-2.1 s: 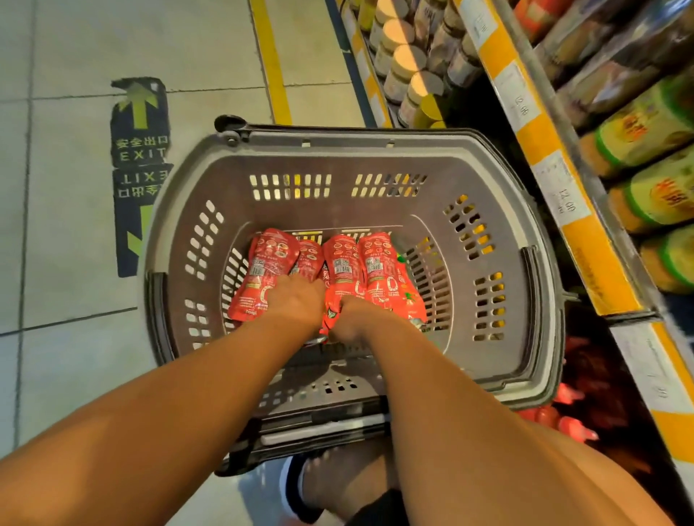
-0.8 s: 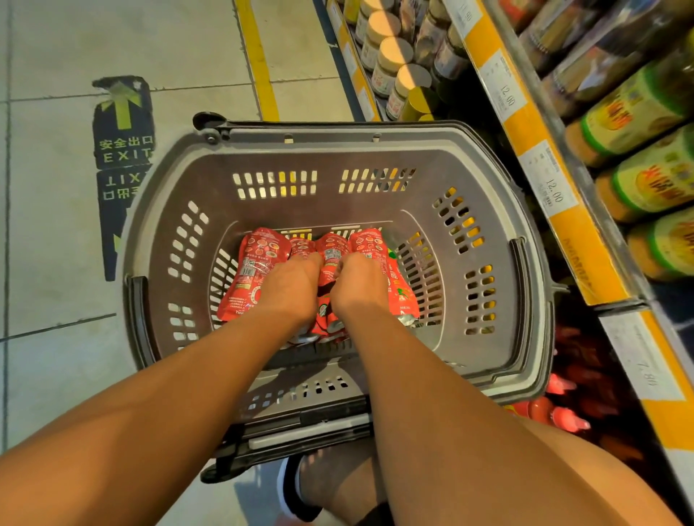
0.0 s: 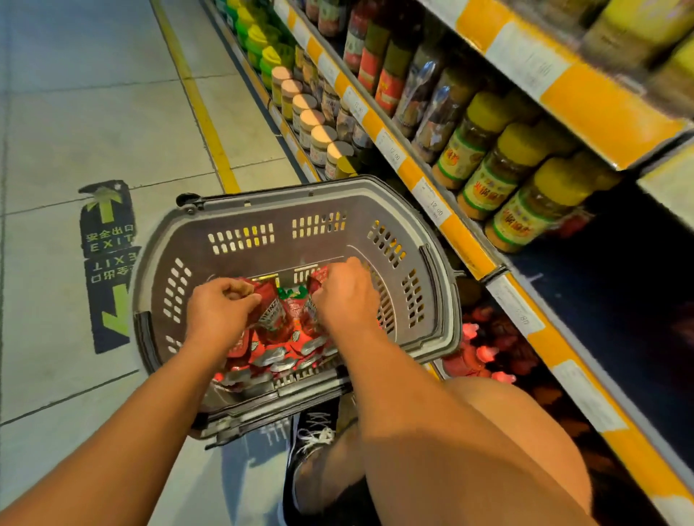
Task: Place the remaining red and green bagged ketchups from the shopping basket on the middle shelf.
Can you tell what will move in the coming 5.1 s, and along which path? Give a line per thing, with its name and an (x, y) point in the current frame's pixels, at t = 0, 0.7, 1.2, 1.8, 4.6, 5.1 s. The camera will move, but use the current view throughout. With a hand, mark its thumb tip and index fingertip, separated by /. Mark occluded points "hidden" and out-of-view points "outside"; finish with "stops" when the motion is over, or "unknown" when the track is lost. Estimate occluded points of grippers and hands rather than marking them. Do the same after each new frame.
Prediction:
red Heinz ketchup pouch: (266, 311) (322, 277) (548, 309) outside outside outside
red Heinz ketchup pouch: (316, 300) (414, 296) outside outside hidden outside
left hand: (258, 294)/(253, 291) (292, 240)/(282, 242) (521, 280)/(516, 280) outside outside outside/(672, 285)
right hand: (325, 290)/(329, 289) (465, 287)/(459, 298) outside outside unknown

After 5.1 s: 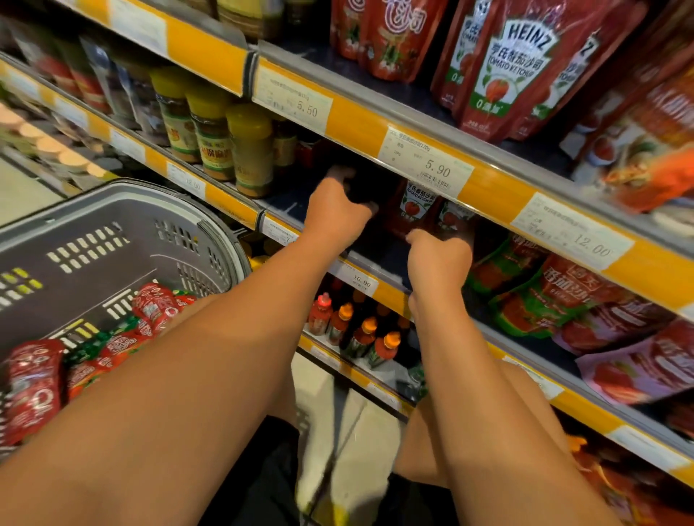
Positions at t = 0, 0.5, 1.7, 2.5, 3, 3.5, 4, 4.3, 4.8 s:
red Heinz ketchup pouch: (33, 388) (33, 388) (33, 388) (53, 359) (87, 350) (97, 340) (94, 337) (77, 336) (74, 310)
left hand: (376, 205)/(352, 172) (202, 230)/(189, 202) (55, 388)/(25, 384) (91, 378)/(45, 378) (95, 363)/(74, 344) (129, 360)/(113, 335) (128, 339)/(117, 330) (109, 321)/(113, 320) (60, 302)/(76, 312)
right hand: (411, 233)/(442, 221) (226, 247)/(227, 192) (139, 327)/(148, 323) (153, 343)/(157, 339) (145, 341)/(164, 326) (153, 336)/(170, 316) (150, 325)/(155, 315) (121, 325)/(127, 323) (146, 306)/(129, 308)

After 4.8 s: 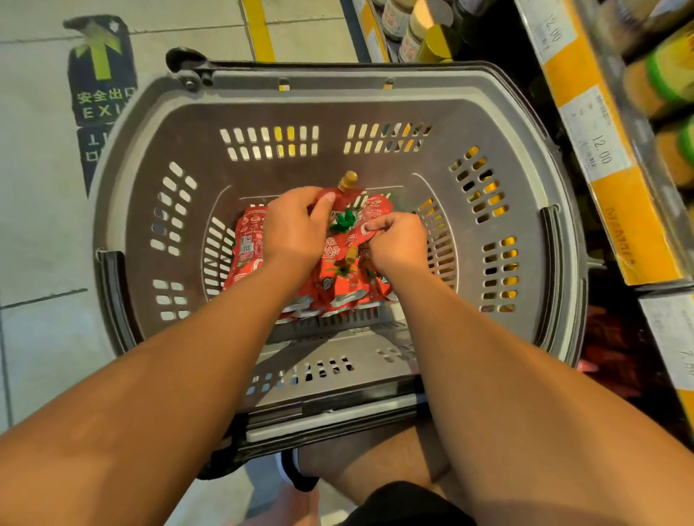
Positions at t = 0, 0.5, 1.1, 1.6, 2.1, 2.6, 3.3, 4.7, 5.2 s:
red Heinz ketchup pouch: (331, 206) (326, 200) (331, 216) (374, 260) outside outside outside outside outside
red Heinz ketchup pouch: (372, 222) (371, 235) (401, 212) (544, 244) outside outside outside outside outside
left hand: (327, 191)/(331, 208) (319, 182)/(323, 202) (295, 171)/(300, 209) (302, 183)/(329, 208) unknown
right hand: (383, 238)/(367, 229) (385, 220)/(375, 220) (431, 184)/(425, 206) outside/(655, 227) outside outside outside outside outside

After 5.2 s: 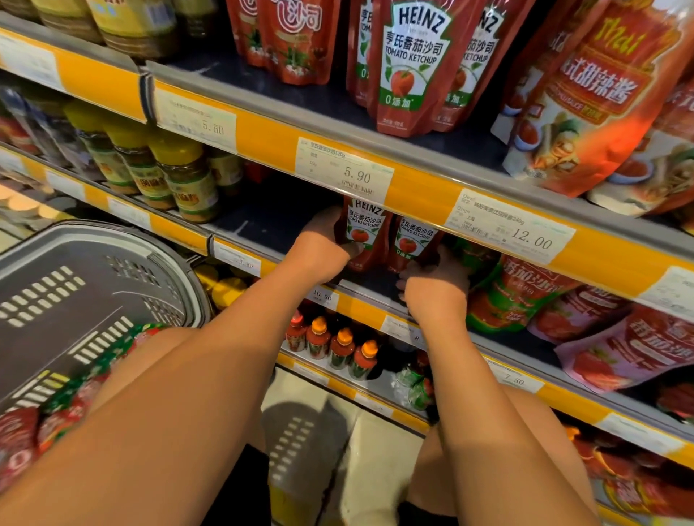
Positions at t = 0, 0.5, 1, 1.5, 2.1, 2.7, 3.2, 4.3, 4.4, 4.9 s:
red Heinz ketchup pouch: (364, 228) (374, 228) (379, 224) (377, 223) (377, 223) (377, 223) (377, 223) hidden hidden hidden
red Heinz ketchup pouch: (15, 442) (15, 442) (15, 442) (15, 442) (15, 442) (15, 442) (15, 442) (14, 436) (13, 435) (57, 378)
left hand: (361, 245)/(356, 216) (369, 241)/(363, 209) (374, 237)/(368, 205) (344, 232)/(326, 201) (156, 297)/(156, 267) outside (42, 426)/(41, 418) (47, 444)/(7, 452) (46, 448)/(17, 452) (10, 374)/(14, 362)
right hand: (406, 277)/(407, 268) (416, 268)/(426, 255) (395, 269)/(418, 257) (386, 279)/(402, 256) (270, 289)/(278, 247) outside (67, 383)/(74, 364) (97, 393)/(108, 373) (94, 394)/(105, 368) (67, 387)/(60, 372)

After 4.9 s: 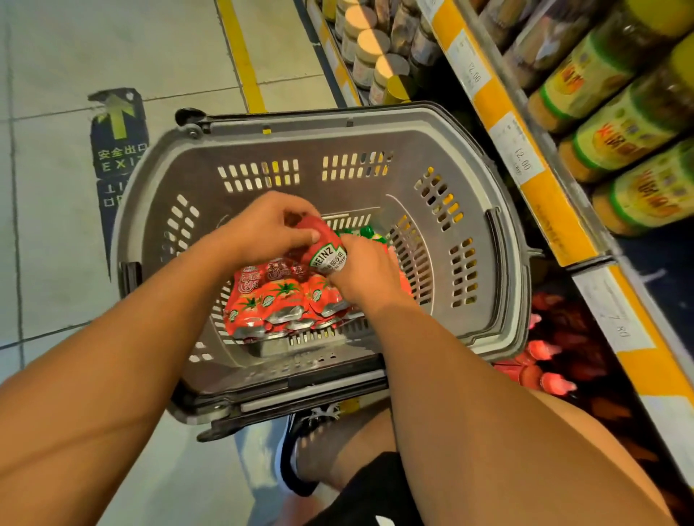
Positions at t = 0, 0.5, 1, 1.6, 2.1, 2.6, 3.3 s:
red Heinz ketchup pouch: (323, 252) (360, 253) (370, 247) (443, 260) (629, 359) outside outside
red ketchup pouch with green top: (282, 291) (282, 287) (276, 304) (315, 293) (650, 508) outside outside
left hand: (315, 236)/(324, 228) (296, 301)/(270, 306) (286, 323)/(276, 317) (304, 287)/(309, 288) (517, 397)/(498, 347) outside outside
right hand: (334, 274)/(335, 255) (345, 269)/(368, 262) (352, 256)/(372, 255) (449, 264)/(454, 260) outside/(692, 380) outside outside

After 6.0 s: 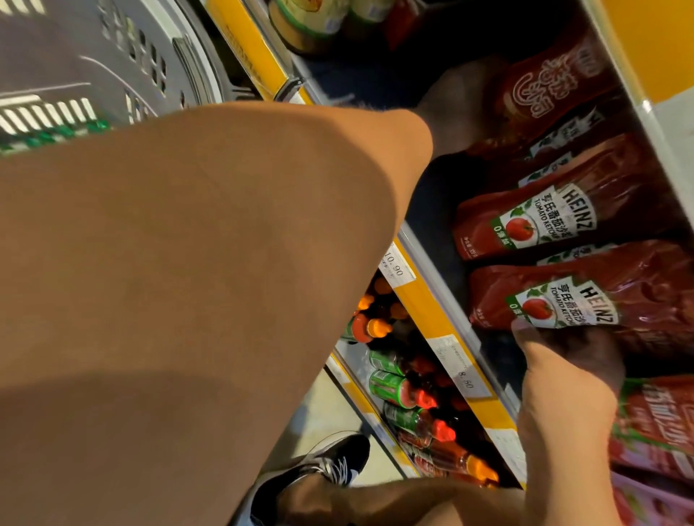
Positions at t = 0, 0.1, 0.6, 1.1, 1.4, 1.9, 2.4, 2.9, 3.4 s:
red Heinz ketchup pouch: hidden hidden hidden (566, 295) (571, 313) (571, 313) (571, 313) (571, 313) hidden
red ketchup pouch with green top: (542, 92) (545, 93) (544, 99) (542, 106) (513, 123) stops

